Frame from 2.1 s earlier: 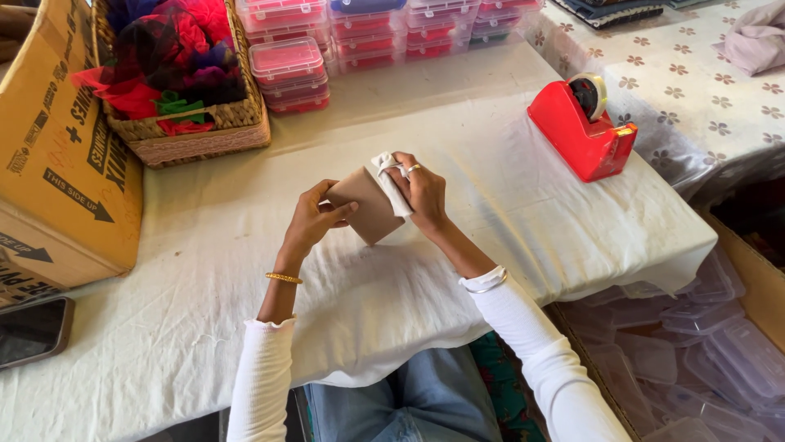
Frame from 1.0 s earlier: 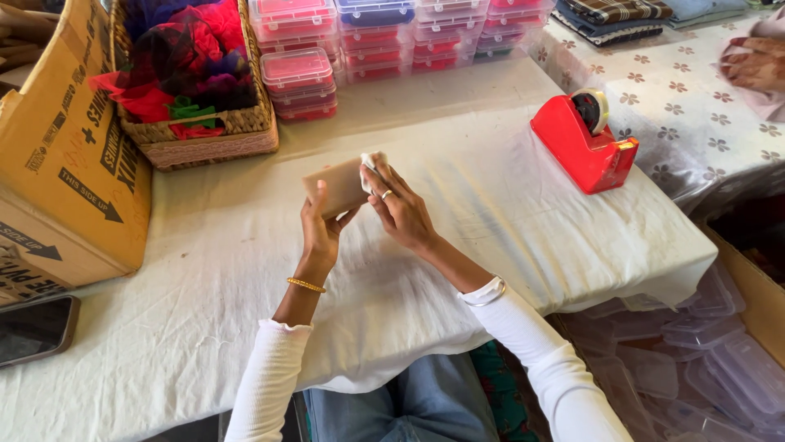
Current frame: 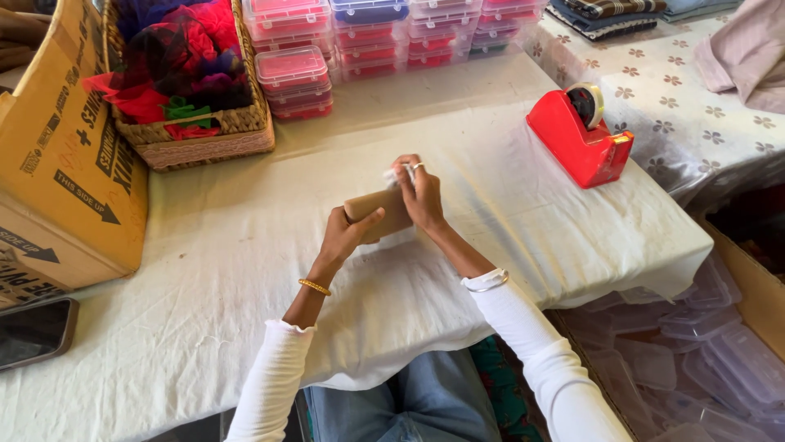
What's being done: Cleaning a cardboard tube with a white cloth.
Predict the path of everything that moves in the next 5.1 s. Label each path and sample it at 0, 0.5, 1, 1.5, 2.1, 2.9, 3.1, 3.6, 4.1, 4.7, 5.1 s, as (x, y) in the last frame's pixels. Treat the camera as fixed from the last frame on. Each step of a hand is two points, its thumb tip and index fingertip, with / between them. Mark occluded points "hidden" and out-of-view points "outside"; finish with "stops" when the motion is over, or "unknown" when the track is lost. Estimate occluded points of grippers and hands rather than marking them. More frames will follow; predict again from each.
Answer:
flattened brown cardboard tube: (379, 212) (341, 199) (367, 209) (351, 203) (370, 212) (364, 211) (367, 212) (374, 205) (350, 194) (339, 182) (365, 202)
small white cloth: (396, 177) (369, 184) (397, 211) (380, 189) (395, 200) (382, 189) (386, 184) (400, 166) (354, 205) (340, 209) (381, 179)
left hand: (382, 212)/(379, 208) (332, 188)/(336, 187) (369, 205)/(370, 203) (363, 201)/(365, 200) (379, 215)/(386, 214) (367, 209)/(374, 205) (372, 212)/(379, 207) (378, 212)/(383, 200) (314, 195)/(356, 184) (302, 204)/(340, 186) (338, 202)/(365, 189)
right hand: (399, 166)/(396, 166) (375, 199)/(368, 163) (390, 185)/(384, 176) (376, 191)/(380, 158) (395, 174)/(388, 184) (382, 190)/(380, 157) (389, 184)/(380, 173) (402, 173)/(401, 145) (357, 209)/(344, 183) (354, 229)/(334, 203) (386, 190)/(377, 150)

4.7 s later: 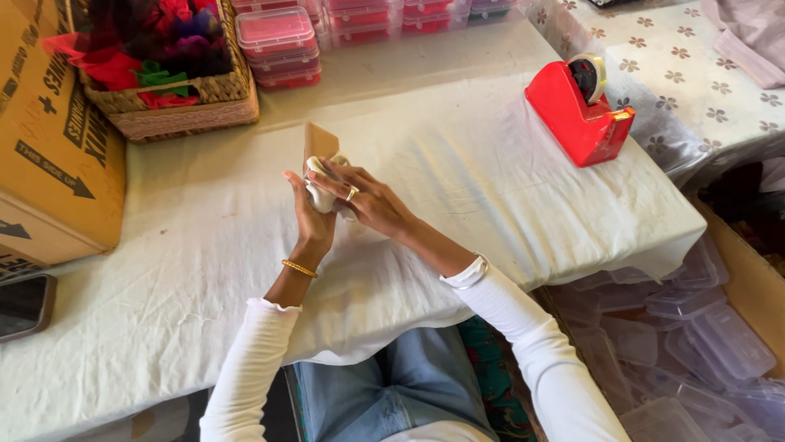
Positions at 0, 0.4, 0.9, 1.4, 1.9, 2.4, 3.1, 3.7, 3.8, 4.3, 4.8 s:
flattened brown cardboard tube: (321, 152) (350, 175) (325, 157) (342, 191) (339, 176) (335, 176) (336, 176) (333, 163) (339, 173) (339, 181) (343, 180)
small white cloth: (321, 182) (367, 150) (326, 181) (336, 168) (360, 151) (358, 159) (344, 171) (330, 183) (337, 170) (343, 166) (344, 157)
left hand: (281, 176)/(323, 157) (319, 174)/(349, 160) (287, 176)/(327, 162) (309, 176)/(345, 164) (300, 172)/(345, 161) (291, 171)/(340, 158) (302, 172)/(343, 169) (282, 173)/(333, 162) (291, 171)/(336, 163) (304, 171)/(344, 164) (340, 173)/(357, 173)
right hand: (337, 203)/(314, 175) (372, 161)/(361, 117) (332, 213)/(314, 176) (352, 177)/(338, 150) (371, 163)/(360, 137) (363, 166)/(350, 135) (358, 178)/(345, 162) (343, 198)/(325, 174) (352, 180)/(330, 164) (353, 178)/(336, 158) (356, 173)/(348, 154)

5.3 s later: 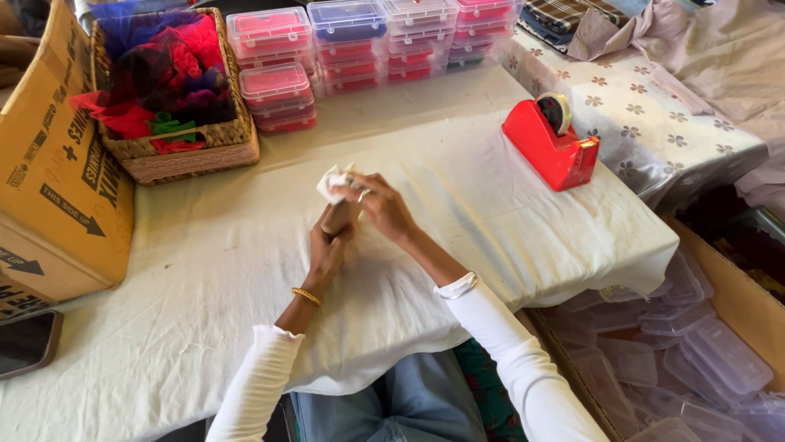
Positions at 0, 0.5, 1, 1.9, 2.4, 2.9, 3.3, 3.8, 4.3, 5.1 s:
small white cloth: (335, 184) (324, 195) (320, 194) (317, 209) (313, 213) (324, 195) (347, 180) (340, 184) (333, 191) (329, 181)
left hand: (353, 226)/(349, 208) (342, 222)/(340, 216) (338, 221)/(335, 213) (346, 226)/(341, 210) (342, 220)/(334, 207) (347, 218)/(343, 217) (348, 216)/(344, 211) (347, 219)/(343, 216) (347, 218)/(344, 223) (344, 212)/(339, 212)
right hand: (358, 199)/(333, 187) (349, 201)/(325, 190) (343, 206)/(324, 201) (338, 221)/(313, 211) (337, 226)/(307, 214) (342, 215)/(319, 205) (369, 193)/(345, 183) (362, 199)/(339, 188) (354, 209)/(328, 202) (354, 194)/(330, 179)

